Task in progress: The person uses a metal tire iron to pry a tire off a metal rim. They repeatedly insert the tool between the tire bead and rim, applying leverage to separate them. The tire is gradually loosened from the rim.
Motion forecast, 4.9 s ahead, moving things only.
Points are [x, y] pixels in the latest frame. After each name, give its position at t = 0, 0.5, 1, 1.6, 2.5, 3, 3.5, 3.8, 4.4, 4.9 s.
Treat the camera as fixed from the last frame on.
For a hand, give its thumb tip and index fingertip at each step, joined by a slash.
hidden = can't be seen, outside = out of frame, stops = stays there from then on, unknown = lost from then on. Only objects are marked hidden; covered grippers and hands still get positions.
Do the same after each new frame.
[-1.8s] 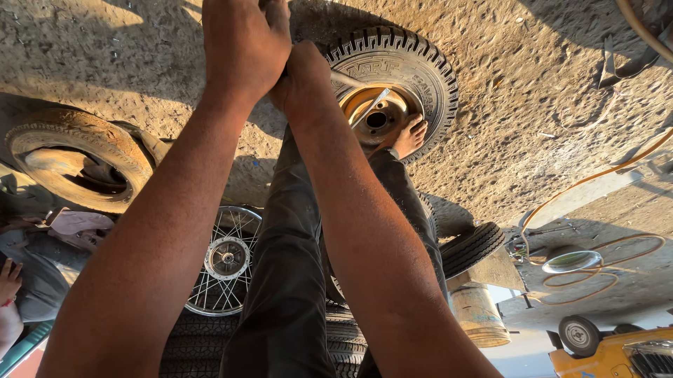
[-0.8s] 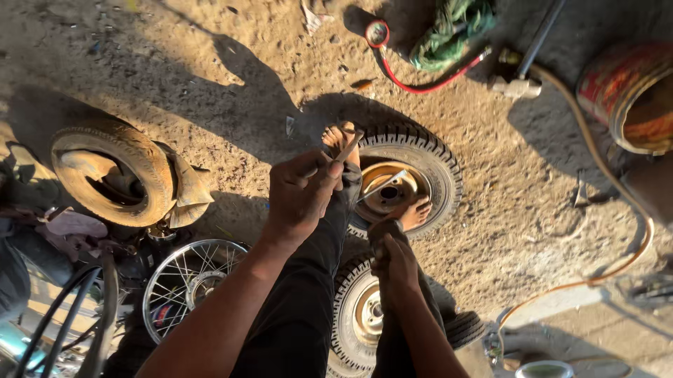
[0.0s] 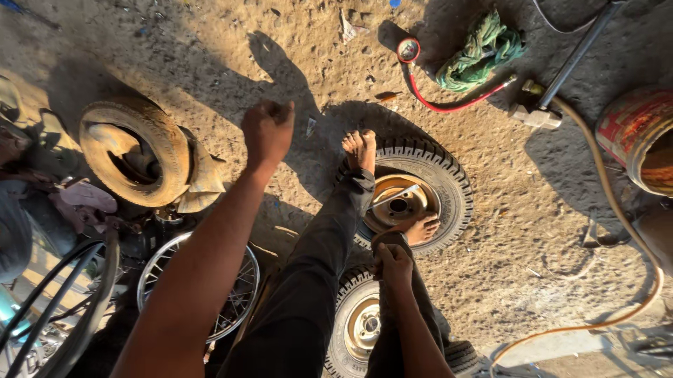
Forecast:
long metal tire iron: [273, 113] [277, 98] [281, 92] [286, 135] stops
left hand: [295, 96]/[285, 114] [290, 86]/[282, 82] [281, 150]/[276, 145] [384, 195]/[376, 190] outside [474, 239]/[458, 233] [401, 226]/[403, 258] [410, 211]/[410, 243] [405, 211]/[405, 244] [395, 215]/[399, 247]
right hand: [380, 239]/[377, 246] [387, 245]/[385, 253] [424, 222]/[423, 229] [496, 214]/[496, 221] outside [477, 177]/[495, 173] [393, 148]/[386, 127] [408, 138]/[405, 114] [393, 140]/[390, 115] [377, 183]/[364, 174]

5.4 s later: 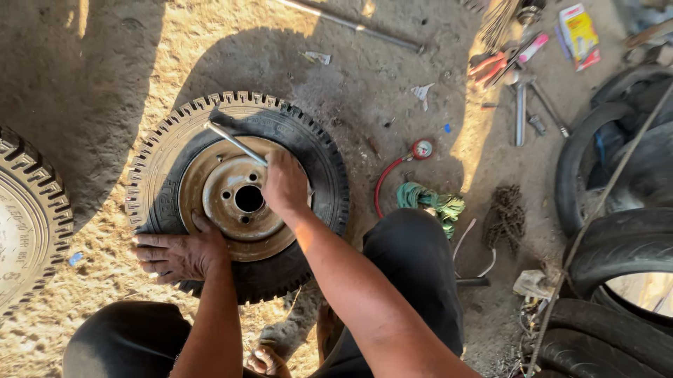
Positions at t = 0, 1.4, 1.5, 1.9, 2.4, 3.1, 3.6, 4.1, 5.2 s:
short flat-tipped steel tire lever: [256, 156] [500, 154] stops
small metal valve tool: hidden hidden hidden hidden [360, 71] [233, 150] [233, 153] [233, 151] [241, 155]
left hand: [197, 212]/[131, 241] [199, 216]/[132, 245] [200, 217]/[133, 244] [201, 215]/[136, 245] [205, 214]/[144, 240] [205, 207]/[139, 236] [206, 208]/[143, 236] stops
right hand: [265, 165]/[271, 158] [396, 133]/[402, 125] [404, 124]/[410, 121] [399, 120]/[407, 117] [347, 75]/[346, 71] [224, 159]/[233, 151] [226, 159]/[236, 149] [226, 151]/[235, 151] [238, 159]/[237, 149]

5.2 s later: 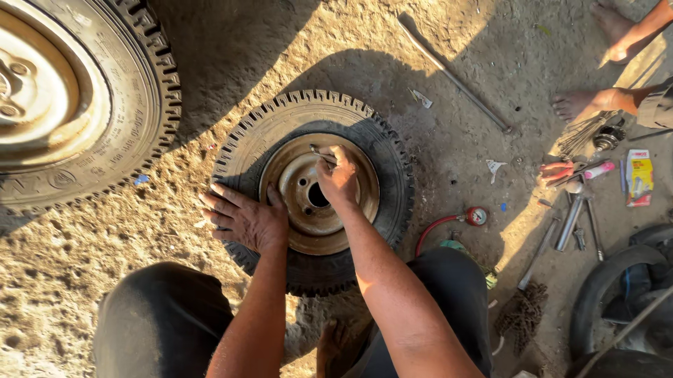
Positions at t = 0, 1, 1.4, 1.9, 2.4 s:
right hand: [321, 159]/[324, 150] [311, 162]/[328, 151] stops

